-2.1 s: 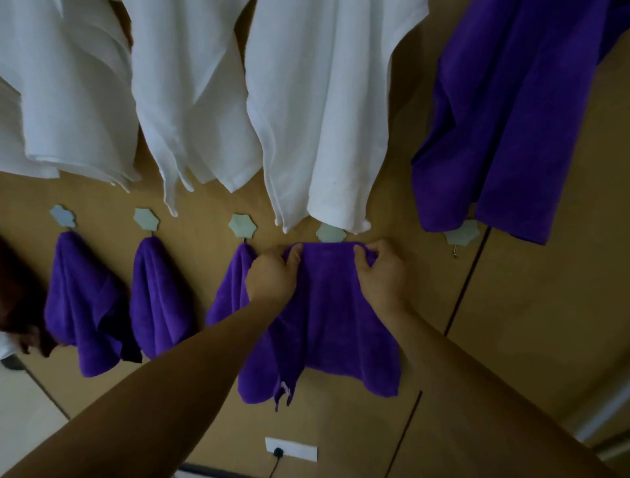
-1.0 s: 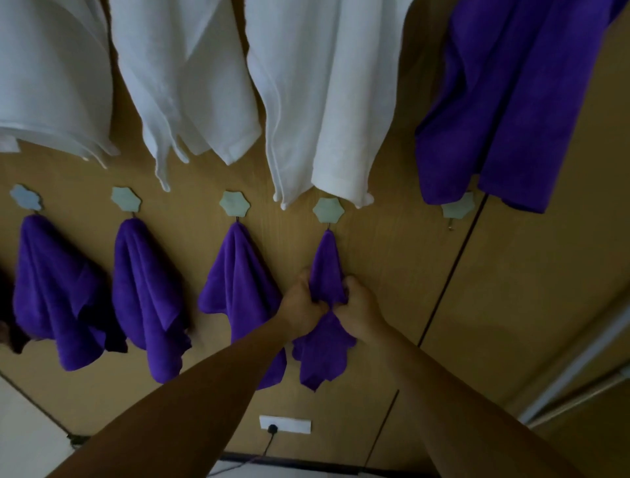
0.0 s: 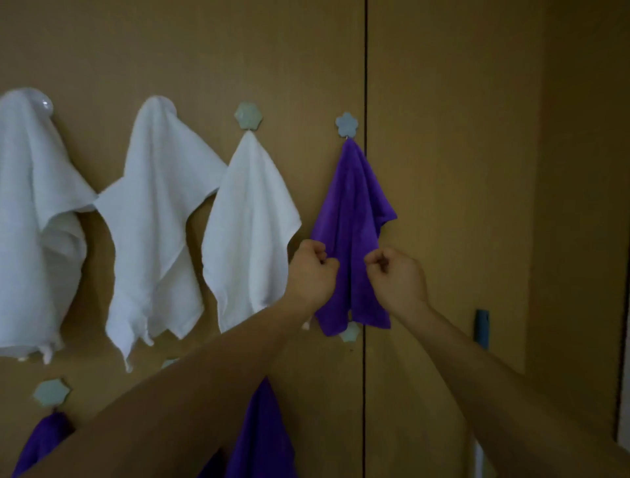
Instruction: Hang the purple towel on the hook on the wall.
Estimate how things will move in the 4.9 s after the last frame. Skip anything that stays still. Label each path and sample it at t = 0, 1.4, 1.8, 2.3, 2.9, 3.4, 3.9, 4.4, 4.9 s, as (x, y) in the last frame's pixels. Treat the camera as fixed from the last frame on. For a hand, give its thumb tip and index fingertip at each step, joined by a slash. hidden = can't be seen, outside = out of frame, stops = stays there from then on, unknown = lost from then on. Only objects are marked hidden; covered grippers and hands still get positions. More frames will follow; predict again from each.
purple towel: (351, 239) (356, 352) (374, 440) (354, 411) (353, 432) (354, 442) (346, 445) (344, 436) (344, 436)
left hand: (331, 259)/(326, 249) (348, 287)/(345, 278) (354, 365)/(351, 361) (335, 339)/(337, 346) (338, 363)/(329, 358) (358, 388)/(345, 364) (343, 412)/(335, 403) outside unknown
right hand: (372, 265)/(365, 262) (361, 270)/(358, 257) (363, 352)/(363, 363) (353, 332)/(356, 335) (358, 354)/(353, 347) (360, 380)/(350, 361) (358, 399)/(357, 382) outside unknown

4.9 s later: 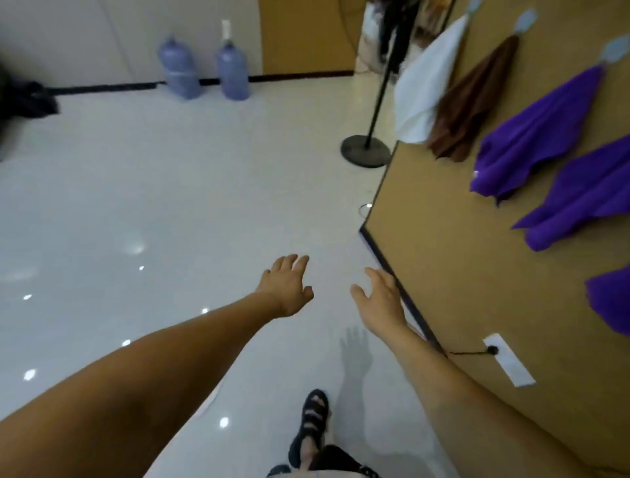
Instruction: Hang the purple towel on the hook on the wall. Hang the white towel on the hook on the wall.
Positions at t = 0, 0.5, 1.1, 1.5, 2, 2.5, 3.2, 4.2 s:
white towel: hidden (213, 392) (213, 392) (202, 383) (233, 304) (274, 216) (379, 258) (534, 352)
left hand: (310, 285)/(304, 254) (185, 315)/(174, 302) (192, 380)/(186, 373) (186, 369)/(181, 360) (204, 263)/(202, 264) (249, 138)/(245, 143) (333, 201)/(378, 188) outside
right hand: (354, 284)/(367, 269) (221, 304)/(227, 294) (213, 378)/(220, 371) (206, 362)/(210, 361) (199, 242)/(201, 245) (275, 160)/(280, 166) (388, 187)/(406, 168) outside

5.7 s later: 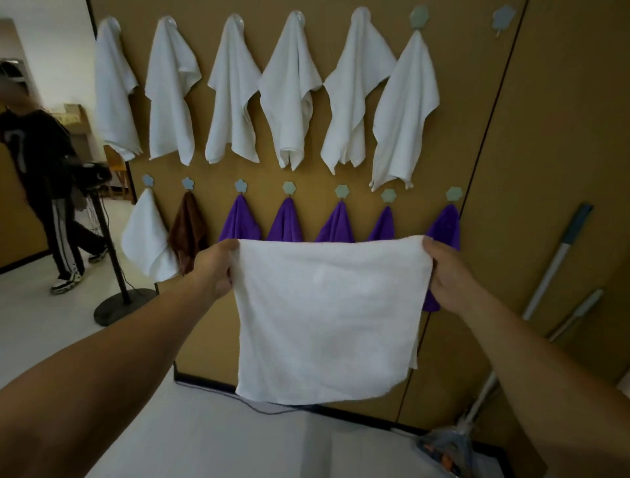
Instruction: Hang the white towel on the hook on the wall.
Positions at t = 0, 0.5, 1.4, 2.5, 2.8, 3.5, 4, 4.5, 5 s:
white towel: (328, 317) (328, 332) (348, 331) (455, 258) (452, 217) (472, 153) (477, 128) (477, 134) (480, 129)
left hand: (242, 244)/(241, 247) (244, 254)/(239, 254) (272, 260)/(268, 245) (455, 153)/(442, 168) (462, 141)/(450, 153) (487, 53)/(475, 71) (477, 28)/(466, 33) (477, 57)/(476, 27) (501, 60)/(490, 65)
right hand: (420, 241)/(406, 245) (401, 261)/(416, 254) (414, 282)/(416, 283) (495, 173)/(504, 183) (499, 142)/(505, 154) (524, 63)/(529, 78) (517, 28)/(522, 29) (509, 46)/(519, 33) (503, 55)/(492, 55)

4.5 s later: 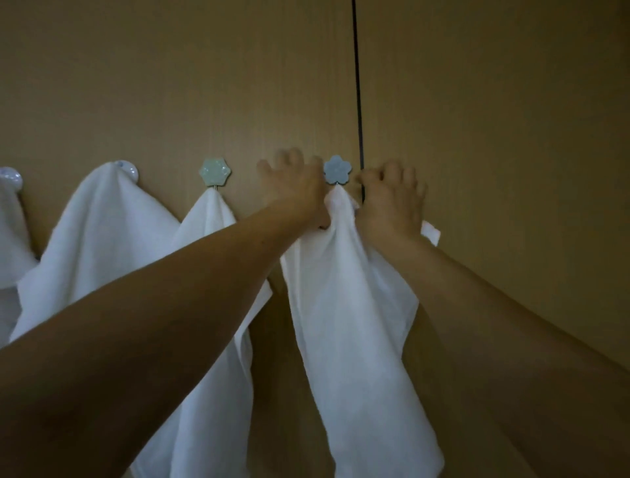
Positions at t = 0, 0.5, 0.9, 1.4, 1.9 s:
white towel: (356, 335) (356, 332) (367, 342) (359, 342) (342, 337)
left hand: (318, 218)/(306, 182) (349, 222)/(338, 229) (339, 229)/(334, 226) (327, 293)/(324, 302) (304, 375)/(310, 405)
right hand: (357, 202)/(365, 186) (351, 215)/(336, 215) (335, 232)/(340, 226) (331, 290)/(361, 271) (344, 385)/(399, 339)

